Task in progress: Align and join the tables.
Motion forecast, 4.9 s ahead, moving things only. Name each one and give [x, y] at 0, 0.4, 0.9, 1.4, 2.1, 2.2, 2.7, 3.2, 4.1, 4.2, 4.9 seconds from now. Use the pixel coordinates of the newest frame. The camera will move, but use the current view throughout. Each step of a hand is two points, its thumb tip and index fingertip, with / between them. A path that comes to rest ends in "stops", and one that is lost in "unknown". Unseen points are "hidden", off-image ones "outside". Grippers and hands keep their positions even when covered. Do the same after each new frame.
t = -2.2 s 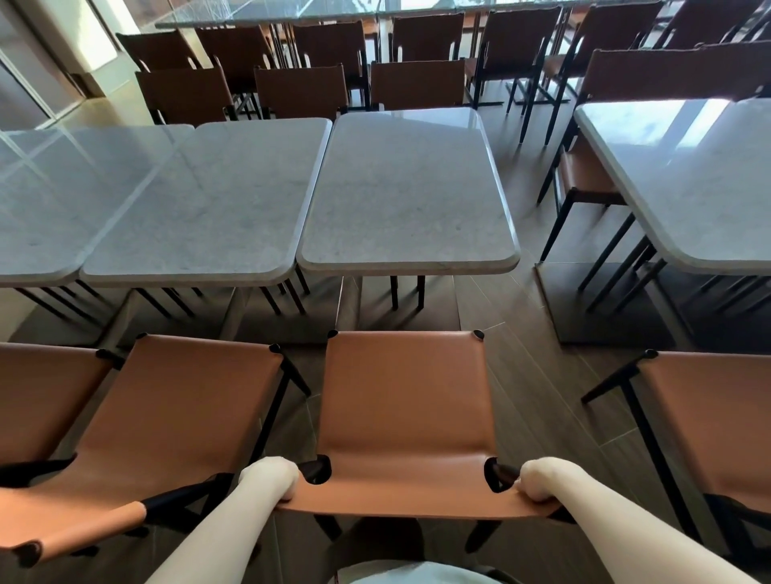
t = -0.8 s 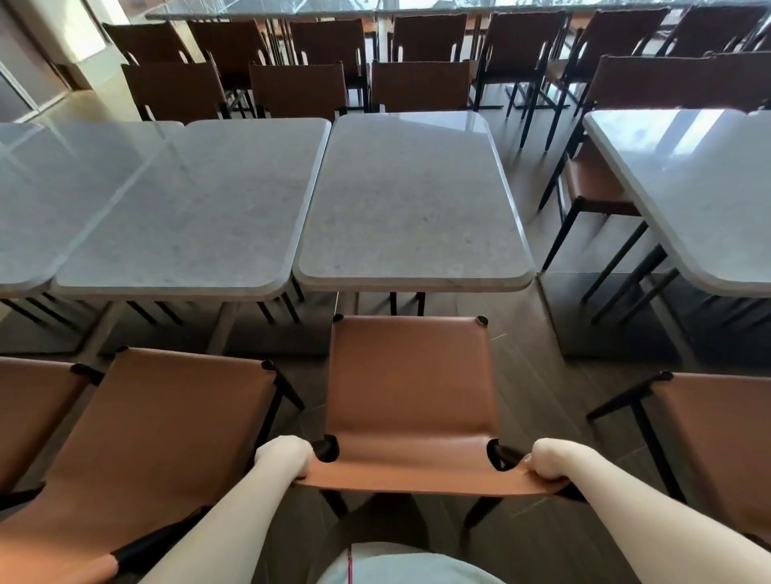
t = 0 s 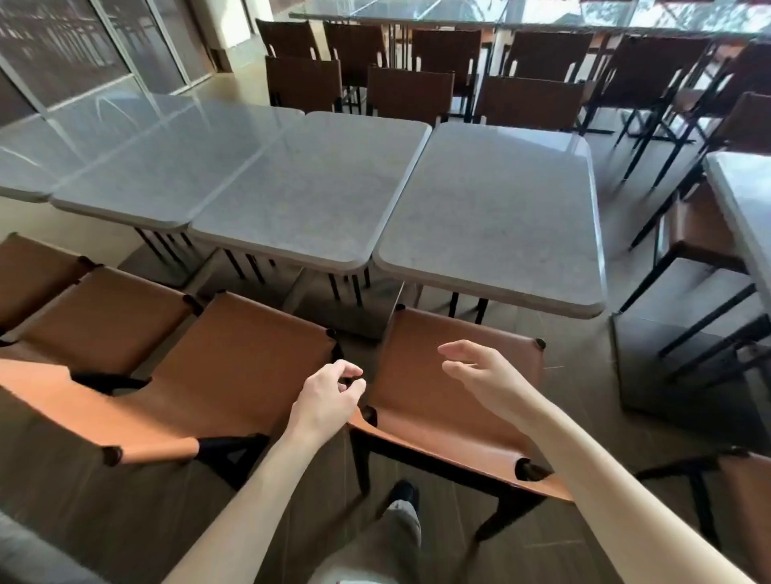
left hand: [360, 378]/[362, 372] [174, 344]/[197, 322] outside outside outside outside/[11, 209] [543, 269]/[562, 257] outside outside outside outside
right hand: [445, 363]/[435, 349] [324, 312]/[302, 289] [26, 274]/outside outside [25, 214]/outside [127, 213]/[108, 183] [637, 297]/[629, 250] outside outside outside outside

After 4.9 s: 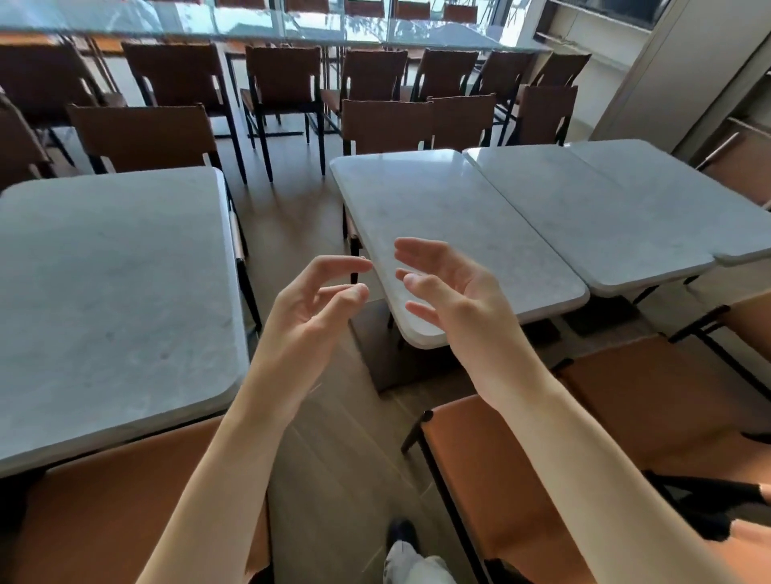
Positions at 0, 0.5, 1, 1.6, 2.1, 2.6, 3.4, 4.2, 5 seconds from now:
left hand: [363, 287]/[377, 263] [380, 210]/[388, 191] [410, 138]/[409, 120] [349, 127]/[349, 107] [243, 80]/[243, 69] [195, 78]/[193, 65] [180, 40]/[174, 32] [188, 17]/[187, 12] outside
right hand: [408, 273]/[396, 239] [418, 203]/[404, 178] [453, 151]/[442, 127] [379, 128]/[369, 108] [276, 72]/[266, 58] [218, 55]/[207, 43] [196, 37]/[182, 28] [207, 18]/[195, 13] outside

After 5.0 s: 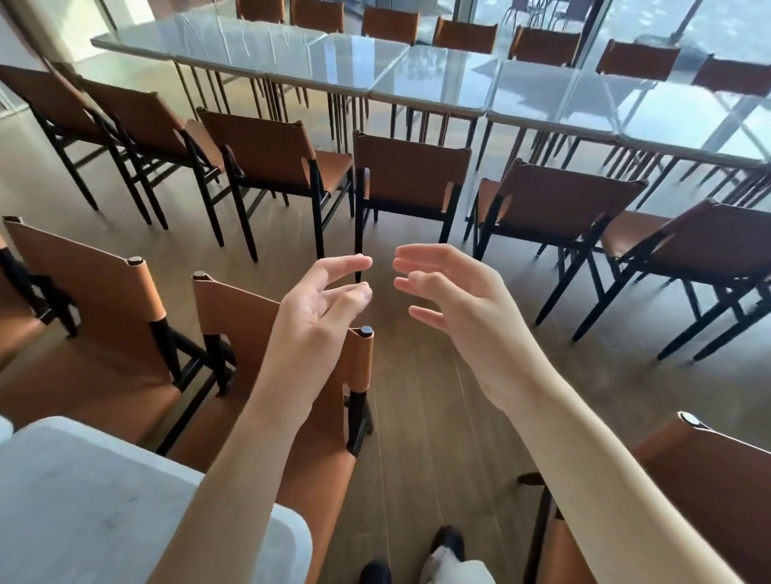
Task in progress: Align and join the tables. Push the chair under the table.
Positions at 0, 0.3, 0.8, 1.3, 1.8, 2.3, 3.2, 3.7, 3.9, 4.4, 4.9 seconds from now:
left hand: [364, 282]/[374, 253] [413, 239]/[421, 215] [532, 152]/[529, 138] [564, 104]/[558, 92] [515, 70]/[511, 59] [420, 45]/[415, 34] [232, 77]/[216, 61] [205, 56]/[191, 37] [190, 58]/[174, 43] [103, 93]/[84, 77] outside
right hand: [412, 269]/[395, 245] [452, 228]/[436, 205] [552, 135]/[541, 114] [577, 101]/[572, 78] [528, 73]/[519, 55] [431, 44]/[418, 33] [229, 57]/[211, 51] [195, 39]/[182, 33] [181, 44]/[166, 39] [94, 71]/[81, 70] outside

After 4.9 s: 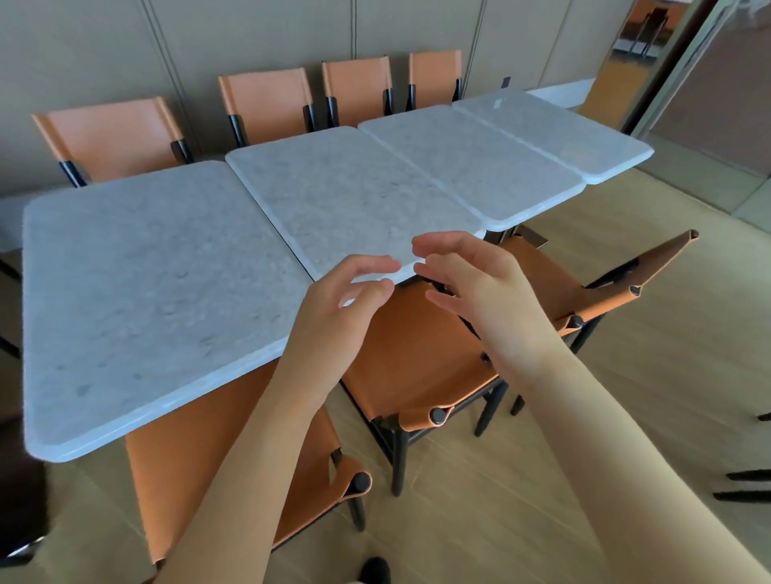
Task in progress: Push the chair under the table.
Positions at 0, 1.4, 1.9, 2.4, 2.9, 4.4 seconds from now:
grey marble-top table: [349, 199] [349, 199] [371, 213] stops
left hand: [387, 277]/[408, 262] [415, 262]/[408, 248] [387, 292]/[372, 255] [384, 291]/[372, 254] [368, 294]/[365, 256] [360, 300]/[367, 259]
right hand: [436, 256]/[412, 240] [433, 239]/[422, 225] [420, 287]/[399, 251] [433, 282]/[417, 246] [441, 271]/[422, 242] [438, 270]/[423, 240]

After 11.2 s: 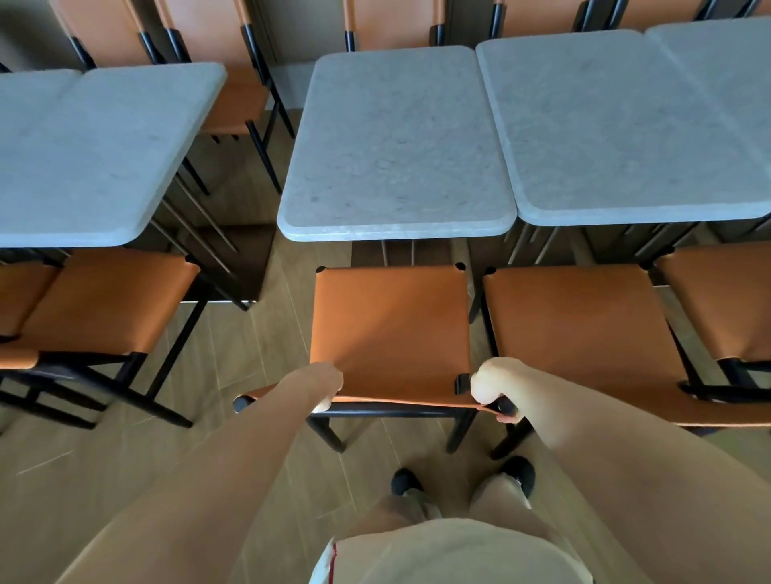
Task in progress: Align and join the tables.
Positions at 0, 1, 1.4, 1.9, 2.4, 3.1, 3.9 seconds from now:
grey marble-top table: [608, 120] [608, 120] [608, 120] [614, 130] [620, 133] [622, 142] [625, 143]

